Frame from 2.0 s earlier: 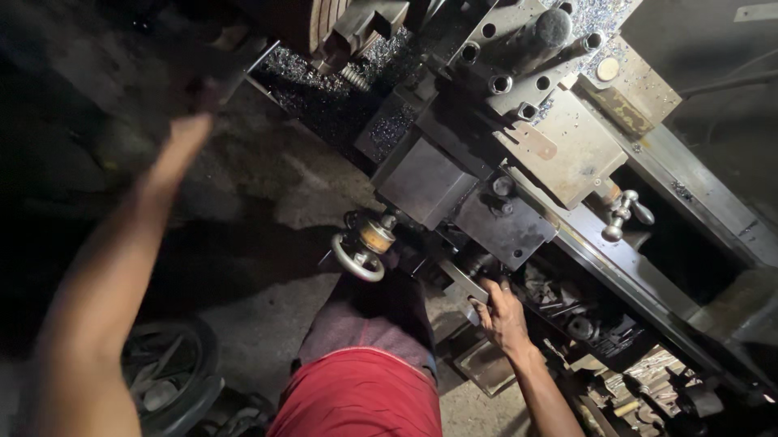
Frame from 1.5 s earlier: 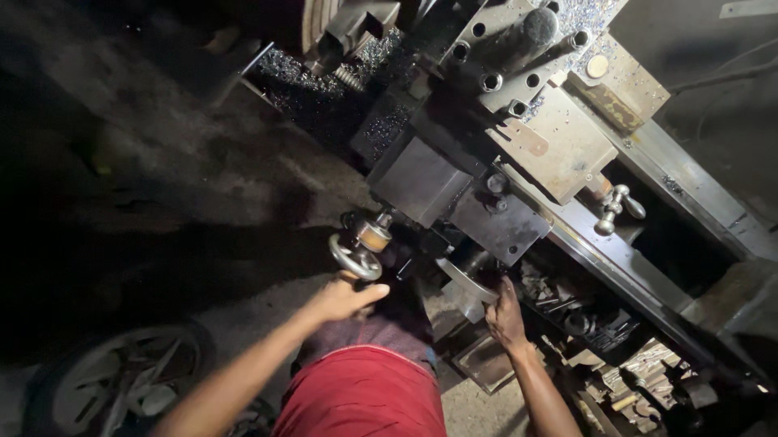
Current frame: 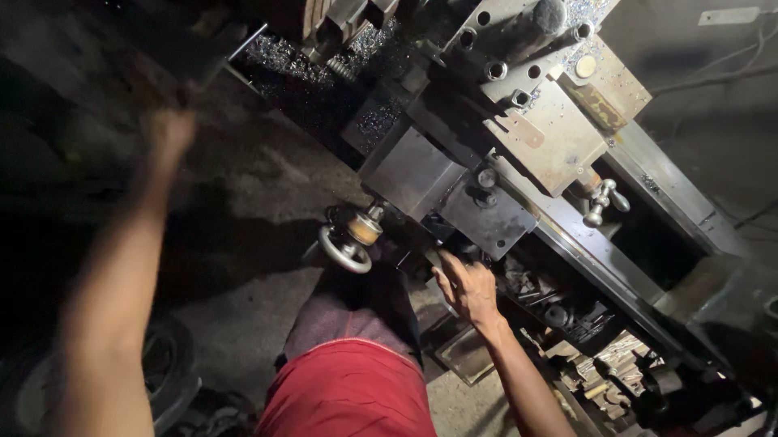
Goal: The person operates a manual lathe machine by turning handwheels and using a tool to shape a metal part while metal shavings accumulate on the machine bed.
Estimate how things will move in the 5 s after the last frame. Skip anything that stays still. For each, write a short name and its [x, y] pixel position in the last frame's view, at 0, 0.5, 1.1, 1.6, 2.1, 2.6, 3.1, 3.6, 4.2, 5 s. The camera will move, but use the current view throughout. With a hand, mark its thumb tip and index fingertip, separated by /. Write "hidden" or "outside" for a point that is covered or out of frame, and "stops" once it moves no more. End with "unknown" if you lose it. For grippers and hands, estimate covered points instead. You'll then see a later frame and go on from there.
small silver cross-slide handwheel: [345, 249] [345, 249] [347, 240] [348, 244] [343, 240] [339, 239] [338, 236] [335, 233] [338, 232] [345, 236]
left hand: [197, 100]/[185, 99] [222, 113]/[217, 93] [339, 247]/[357, 245] [354, 255]/[332, 214] [337, 253]/[326, 213] [325, 255]/[330, 214] [323, 248]/[336, 218] [324, 236]/[328, 213] [333, 243]/[333, 241] [375, 263]/[374, 246]
right hand: [435, 272]/[442, 253] [431, 271]/[439, 252] [427, 255]/[436, 247] stops

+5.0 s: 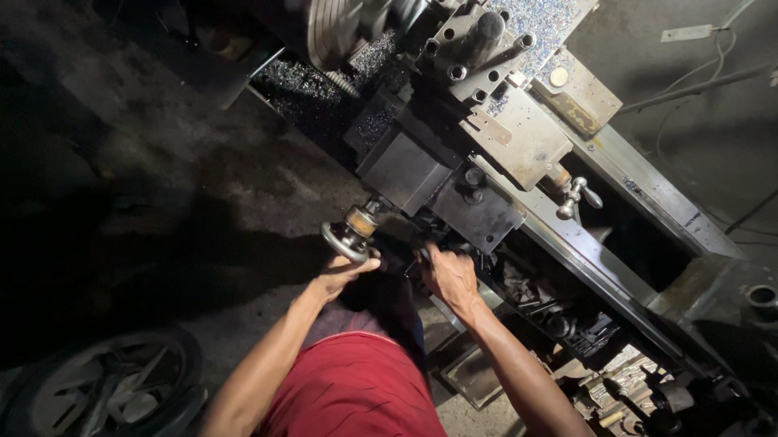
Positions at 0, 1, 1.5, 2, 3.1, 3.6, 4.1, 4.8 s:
left hand: [373, 266]/[373, 250] [320, 219]/[333, 248] [324, 218]/[319, 240] [312, 208]/[333, 230] [325, 238]/[360, 256] [322, 224]/[330, 235] [326, 219]/[324, 237] [340, 229]/[364, 248]

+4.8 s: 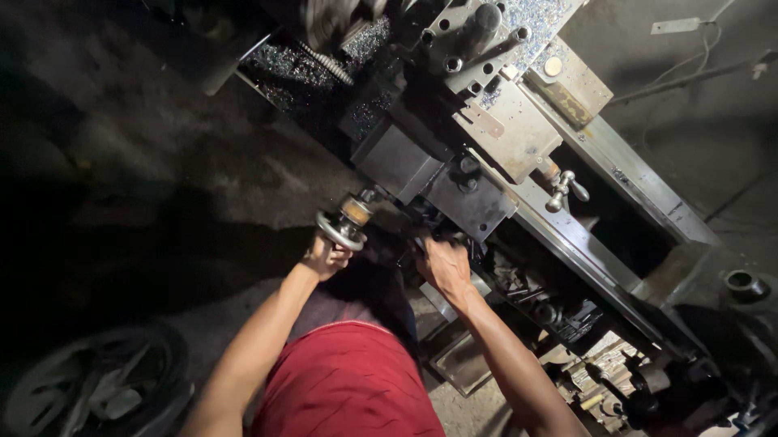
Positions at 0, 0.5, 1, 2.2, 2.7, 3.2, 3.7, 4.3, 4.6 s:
left hand: [333, 219]/[358, 239] [331, 225]/[362, 239] [351, 249]/[310, 206] [319, 242]/[332, 223] [318, 222]/[315, 202] [326, 220]/[330, 213] [335, 228]/[340, 215] [360, 235]/[315, 198] [358, 236]/[315, 198]

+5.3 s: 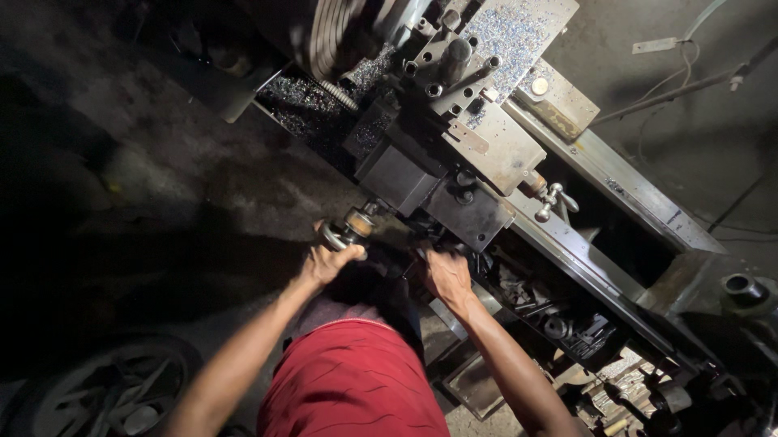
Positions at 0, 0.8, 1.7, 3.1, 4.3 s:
left hand: [360, 250]/[336, 227] [350, 245]/[348, 248] [336, 230]/[352, 247] [332, 234]/[321, 215] [320, 216]/[358, 247]

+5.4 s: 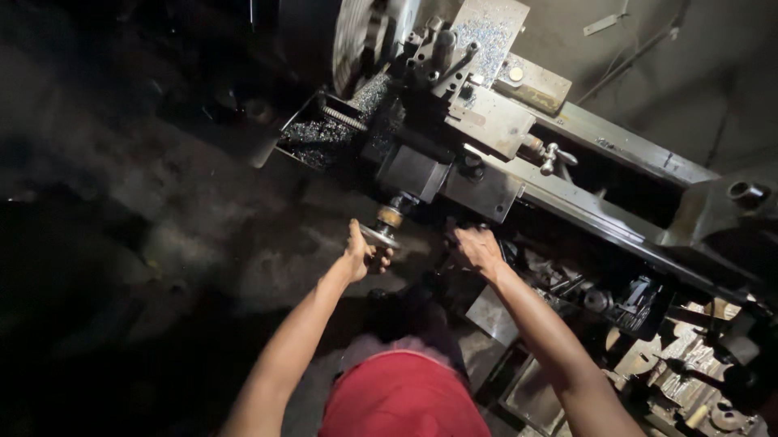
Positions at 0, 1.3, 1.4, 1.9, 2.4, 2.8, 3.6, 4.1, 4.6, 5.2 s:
left hand: [352, 221]/[390, 245] [368, 231]/[368, 243] [393, 254]/[358, 227] [378, 255]/[363, 221] [378, 251]/[364, 219] [376, 250]/[362, 218] [373, 255]/[373, 229] [372, 257]/[376, 238] [370, 258]/[384, 248] [371, 256]/[382, 251]

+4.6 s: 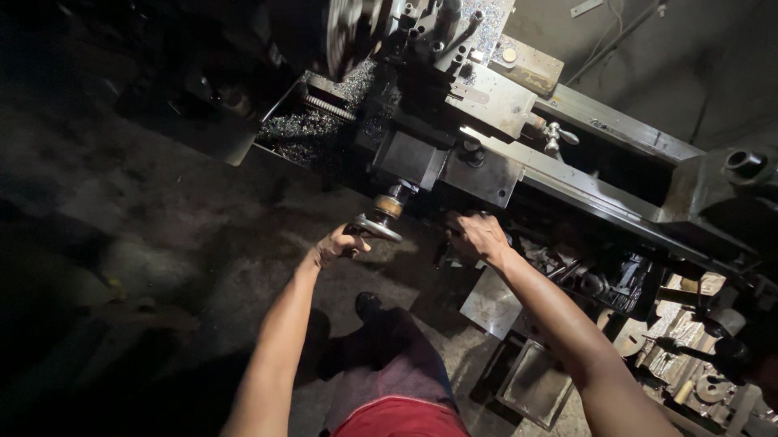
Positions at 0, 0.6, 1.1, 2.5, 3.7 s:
small silver cross-slide handwheel: [377, 228] [379, 231] [378, 230] [370, 231] [361, 237]
left hand: [364, 246]/[377, 236] [365, 244]/[375, 239] [362, 244]/[364, 247] [347, 243]/[378, 233] [246, 247]/[245, 247]
right hand: [448, 235]/[446, 220] [447, 234]/[448, 222] [446, 235]/[444, 224] [442, 235]/[445, 225] [506, 245]/[505, 238]

